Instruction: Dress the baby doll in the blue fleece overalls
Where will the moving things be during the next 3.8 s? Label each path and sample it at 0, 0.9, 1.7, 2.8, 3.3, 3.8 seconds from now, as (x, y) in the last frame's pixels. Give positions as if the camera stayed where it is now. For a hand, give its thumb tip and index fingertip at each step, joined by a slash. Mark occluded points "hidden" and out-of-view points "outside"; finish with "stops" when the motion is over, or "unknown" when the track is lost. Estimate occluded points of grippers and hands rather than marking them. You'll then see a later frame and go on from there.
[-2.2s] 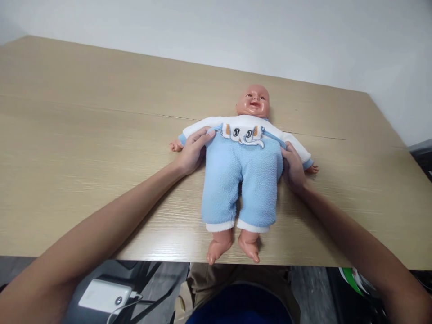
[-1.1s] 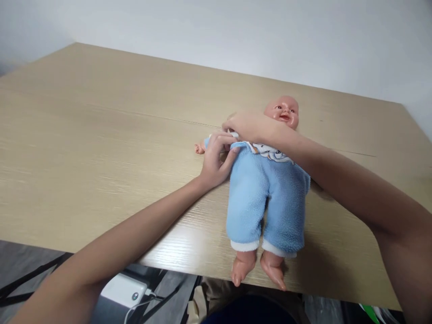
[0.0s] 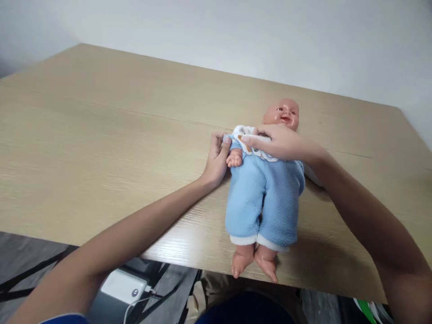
left hand: (229, 135)/(227, 141) (253, 128)/(244, 130) (266, 130)/(257, 130) (250, 147)/(253, 133) (262, 134)/(267, 126) (311, 152)/(307, 148)
right hand: (242, 141)/(253, 146) (264, 144)/(271, 140) (267, 143)/(270, 137) (288, 147)/(296, 147) (318, 183)/(327, 166) (333, 167)/(344, 156)

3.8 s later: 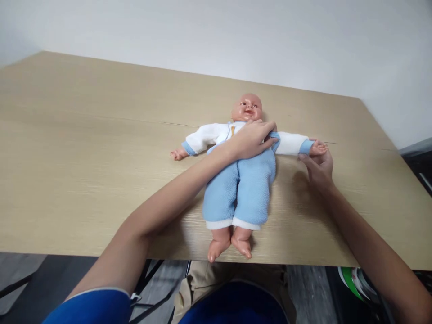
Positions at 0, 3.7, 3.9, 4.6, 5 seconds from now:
left hand: (276, 142)/(274, 139) (252, 131)/(256, 122) (254, 131)/(256, 125) (258, 131)/(258, 126) (257, 129)/(254, 125)

